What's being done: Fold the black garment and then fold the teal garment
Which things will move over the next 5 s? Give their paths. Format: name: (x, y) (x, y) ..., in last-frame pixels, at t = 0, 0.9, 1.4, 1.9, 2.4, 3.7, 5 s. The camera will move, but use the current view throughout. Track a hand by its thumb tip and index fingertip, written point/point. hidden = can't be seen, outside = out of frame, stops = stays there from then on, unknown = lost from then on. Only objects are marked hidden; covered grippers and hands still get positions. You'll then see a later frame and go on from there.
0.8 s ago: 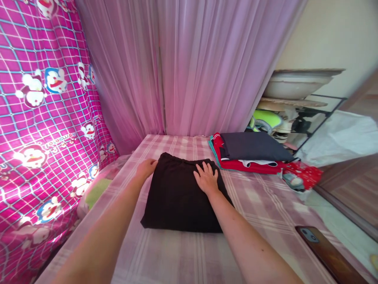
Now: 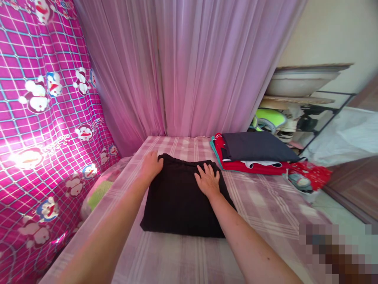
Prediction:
black garment with white panel: (183, 195) (189, 201) stops
left hand: (163, 160)/(161, 156) (180, 170)/(175, 164) (182, 172)/(176, 166) (181, 172)/(176, 166) (157, 194)/(153, 184) (139, 215)/(135, 204) (182, 172)/(178, 171)

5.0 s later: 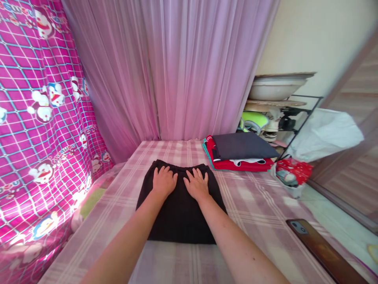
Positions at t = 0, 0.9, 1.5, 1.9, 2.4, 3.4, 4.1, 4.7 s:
left hand: (175, 174)/(172, 173) (172, 172)/(168, 168) (173, 173)/(169, 167) (173, 172)/(168, 166) (182, 189)/(180, 179) (187, 196)/(186, 185) (136, 208)/(141, 201) (132, 240)/(136, 232)
right hand: (184, 177)/(186, 171) (198, 173)/(197, 169) (176, 183)/(177, 177) (191, 186)/(193, 178) (191, 186)/(192, 178) (199, 205)/(201, 192) (200, 206)/(202, 193) (202, 205)/(203, 194)

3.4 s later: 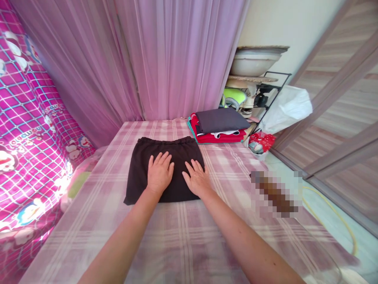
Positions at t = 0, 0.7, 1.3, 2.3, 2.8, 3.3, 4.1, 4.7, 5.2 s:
left hand: (173, 164)/(172, 157) (125, 180)/(130, 176) (126, 205)/(129, 198) (126, 203)/(129, 201) (128, 201)/(124, 212) (121, 184)/(124, 179) (159, 164)/(155, 156) (156, 164)/(153, 155) (154, 164)/(151, 156)
right hand: (183, 171)/(185, 162) (185, 172)/(186, 163) (186, 172)/(187, 163) (187, 172)/(188, 163) (186, 172)/(187, 163) (185, 171)/(187, 163) (182, 168)/(184, 160) (178, 160)/(180, 153) (215, 167)/(210, 167)

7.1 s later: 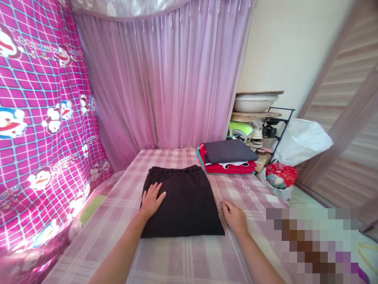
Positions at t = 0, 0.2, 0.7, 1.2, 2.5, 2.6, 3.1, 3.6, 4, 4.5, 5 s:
left hand: (163, 193)/(161, 184) (164, 193)/(162, 184) (162, 197)/(162, 186) (162, 195)/(162, 186) (160, 198)/(161, 187) (161, 197)/(161, 187) (162, 195)/(161, 186) (154, 195)/(157, 187) (154, 198)/(157, 189) (156, 197)/(158, 188) (160, 194)/(158, 185)
right hand: (224, 204)/(219, 203) (224, 204)/(220, 204) (223, 209)/(220, 208) (223, 208)/(220, 207) (226, 211)/(223, 209) (226, 211)/(223, 210) (225, 208)/(221, 207) (225, 207)/(220, 205) (222, 208)/(216, 206) (221, 206)/(217, 206) (220, 205)/(216, 211)

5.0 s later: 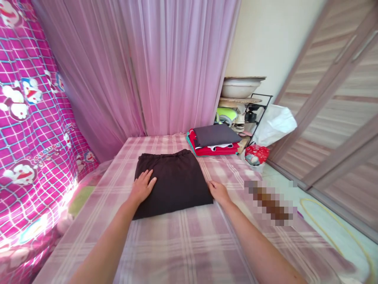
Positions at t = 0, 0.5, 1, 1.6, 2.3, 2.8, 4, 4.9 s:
black garment with white panel: (171, 183) (171, 183) (172, 182) (172, 180) (168, 175) (165, 166) (215, 128) (214, 128)
left hand: (153, 178)/(151, 171) (132, 201)/(132, 202) (137, 210)/(136, 215) (137, 201)/(137, 212) (141, 192)/(138, 187) (137, 180)/(135, 172) (199, 138)/(194, 136) (165, 177)/(167, 174)
right hand: (208, 182)/(204, 187) (211, 193)/(212, 203) (209, 197)/(209, 204) (207, 194)/(211, 205) (201, 182)/(199, 185) (198, 174)/(196, 177) (230, 136)/(228, 135) (210, 176)/(206, 175)

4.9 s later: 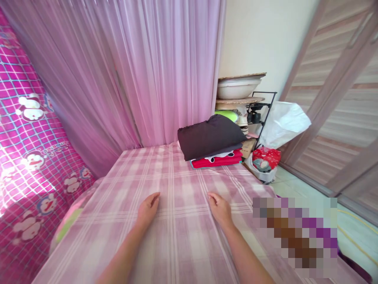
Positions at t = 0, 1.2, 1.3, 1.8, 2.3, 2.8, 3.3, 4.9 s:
black garment with white panel: (210, 137) (210, 137) (209, 137) (178, 142) (158, 180) (156, 180) (147, 181) (139, 214)
left hand: (157, 199)/(160, 195) (179, 150)/(178, 156) (183, 148)/(181, 153) (135, 149)/(133, 152) (143, 164)/(144, 162) (151, 168)/(151, 166) (118, 200)/(125, 194) (163, 168)/(168, 165)
right hand: (210, 196)/(205, 194) (233, 180)/(232, 179) (233, 180)/(232, 179) (233, 180)/(231, 179) (231, 182)/(230, 181) (230, 182)/(230, 180) (229, 182)/(228, 181) (227, 182)/(227, 181)

